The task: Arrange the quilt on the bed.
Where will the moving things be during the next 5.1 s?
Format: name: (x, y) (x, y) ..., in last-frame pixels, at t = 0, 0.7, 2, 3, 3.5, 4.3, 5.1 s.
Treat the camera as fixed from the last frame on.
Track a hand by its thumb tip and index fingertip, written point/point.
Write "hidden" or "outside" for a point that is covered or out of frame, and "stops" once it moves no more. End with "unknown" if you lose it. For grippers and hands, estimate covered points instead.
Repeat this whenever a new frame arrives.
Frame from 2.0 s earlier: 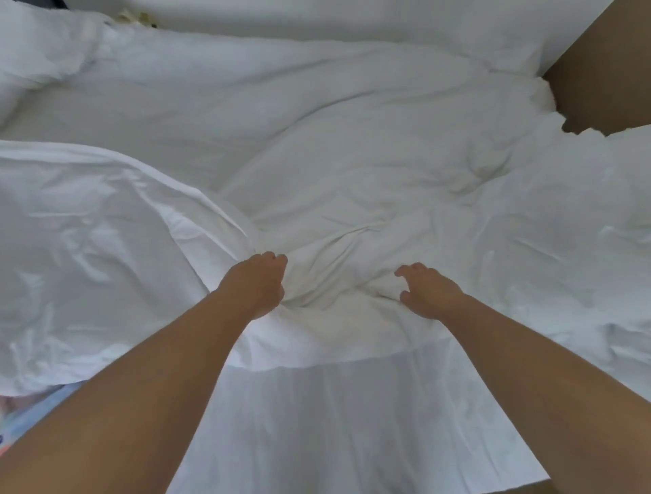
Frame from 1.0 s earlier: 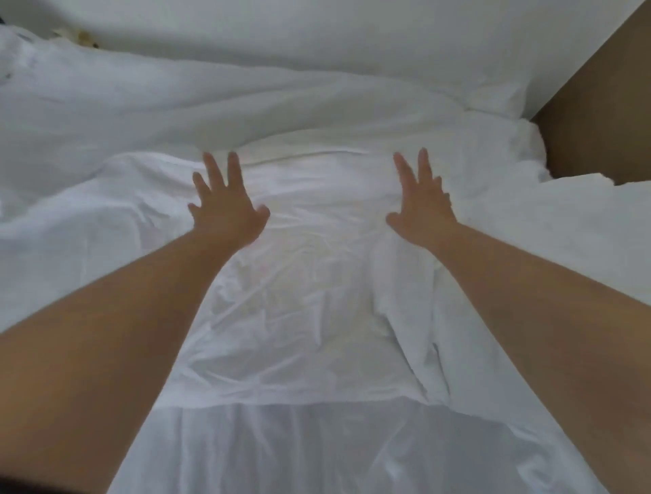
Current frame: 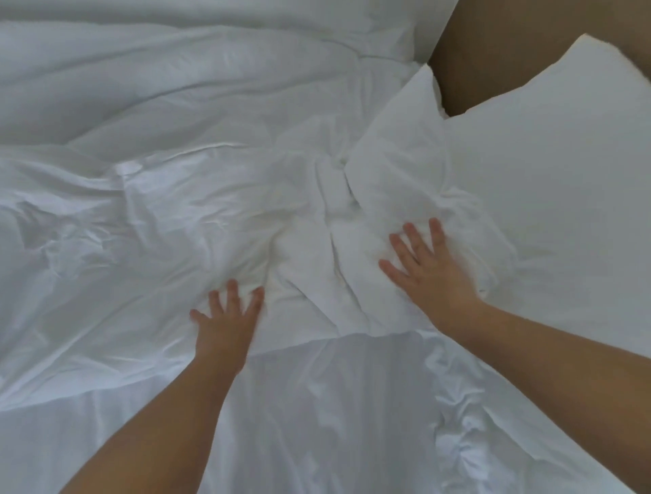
white quilt: (224, 204) (128, 103) (380, 252) (412, 204) (415, 243) (608, 206) (466, 268)
left hand: (241, 347)/(254, 285) (176, 405)/(236, 395) (488, 276)/(449, 214) (535, 200)/(476, 190) (639, 277)/(535, 253) outside outside/(642, 302)
right hand: (413, 288)/(388, 256) outside (631, 212)/outside outside/(648, 253) outside/(628, 370) outside outside

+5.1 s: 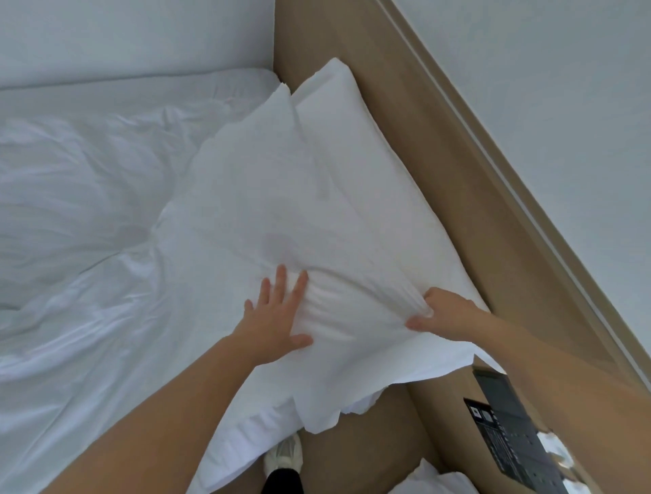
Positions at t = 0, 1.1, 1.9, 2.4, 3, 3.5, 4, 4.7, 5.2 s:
white quilt: (173, 275) (58, 305) (65, 283) (99, 269) outside outside outside outside outside
left hand: (313, 334)/(301, 270) (170, 366)/(142, 314) (26, 297)/(17, 289) (78, 278)/(47, 258) outside outside outside outside outside
right hand: (403, 323)/(420, 309) (208, 318)/(201, 276) (145, 247)/(140, 243) (144, 258)/(153, 233) (34, 346)/(41, 313) outside outside outside outside

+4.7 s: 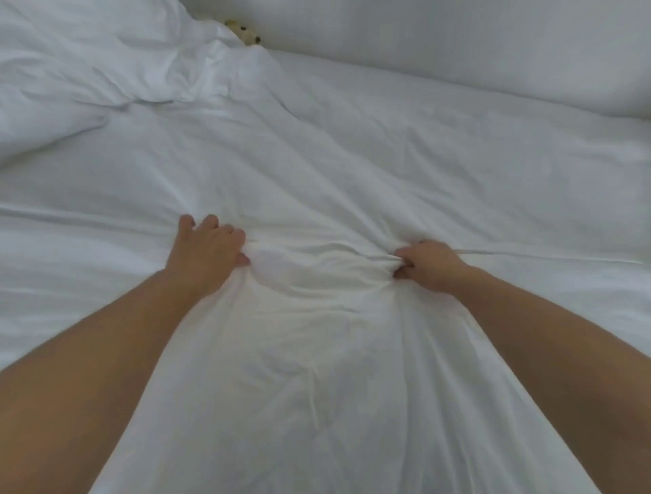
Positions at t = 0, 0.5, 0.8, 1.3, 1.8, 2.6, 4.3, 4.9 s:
white quilt: (320, 260) (327, 230) (313, 230) (255, 245) (172, 250) (131, 220) (31, 190) outside
left hand: (247, 248)/(236, 238) (232, 209)/(229, 211) (235, 205)/(231, 206) (116, 213)/(123, 186) outside/(5, 177) outside outside outside
right hand: (393, 268)/(398, 262) (393, 234)/(396, 233) (392, 232)/(393, 222) (328, 232)/(338, 191) (240, 217)/(249, 187) (212, 195)/(217, 170) (17, 227)/(31, 181) (17, 225)/(24, 179)

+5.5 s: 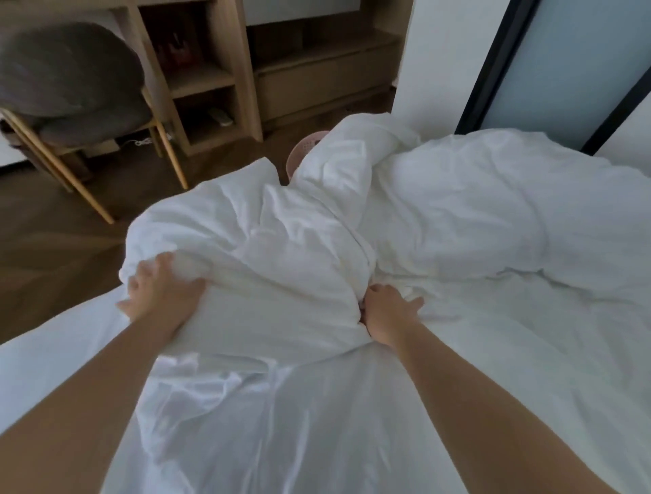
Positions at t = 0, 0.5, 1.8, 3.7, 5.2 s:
white quilt: (387, 275) (405, 276) outside hidden (427, 285)
left hand: (200, 278)/(169, 261) (215, 293)/(171, 271) outside outside (180, 240)/(125, 216)
right hand: (363, 305)/(363, 299) (366, 301)/(380, 268) unknown

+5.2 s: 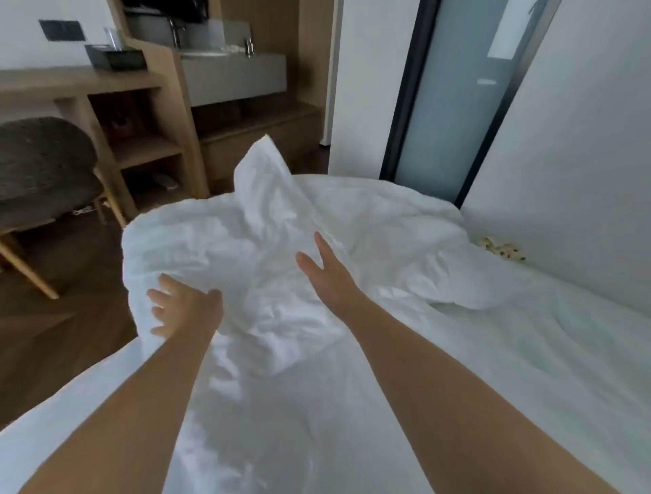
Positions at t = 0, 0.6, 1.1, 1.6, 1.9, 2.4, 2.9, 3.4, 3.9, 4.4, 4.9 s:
white quilt: (376, 295) (351, 345) (373, 331) (406, 319) (406, 314) (414, 306) (413, 302) (415, 293) (412, 282) (389, 260) (390, 268)
left hand: (208, 293)/(163, 282) (297, 335)/(277, 306) (316, 277)/(331, 247) (360, 297)/(348, 285) (356, 267)/(347, 272) (426, 263)/(411, 264) (384, 265)/(379, 270) (412, 243)/(408, 232) (395, 230)/(381, 222) (332, 175)/(319, 167) (359, 224)/(345, 216)
right hand: (299, 252)/(317, 231) (359, 336)/(366, 314) (418, 324)/(430, 306) (453, 298)/(454, 311) (424, 287)/(436, 286) (416, 285)/(426, 286) (415, 281)/(444, 264) (413, 274)/(439, 251) (410, 280)/(441, 255) stops

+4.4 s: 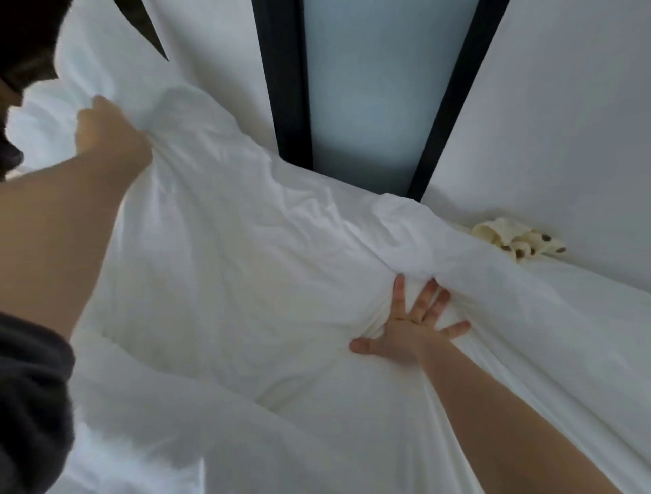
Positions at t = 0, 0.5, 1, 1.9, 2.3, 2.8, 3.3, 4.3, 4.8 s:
white quilt: (295, 316) (305, 320) (309, 319) outside outside outside outside outside outside
left hand: (138, 135)/(103, 120) (239, 230)/(210, 214) (227, 224)/(209, 205) outside outside unknown
right hand: (341, 344)/(406, 272) (341, 346)/(402, 274) (342, 339)/(404, 272) (319, 450)/(356, 390) outside outside outside outside outside

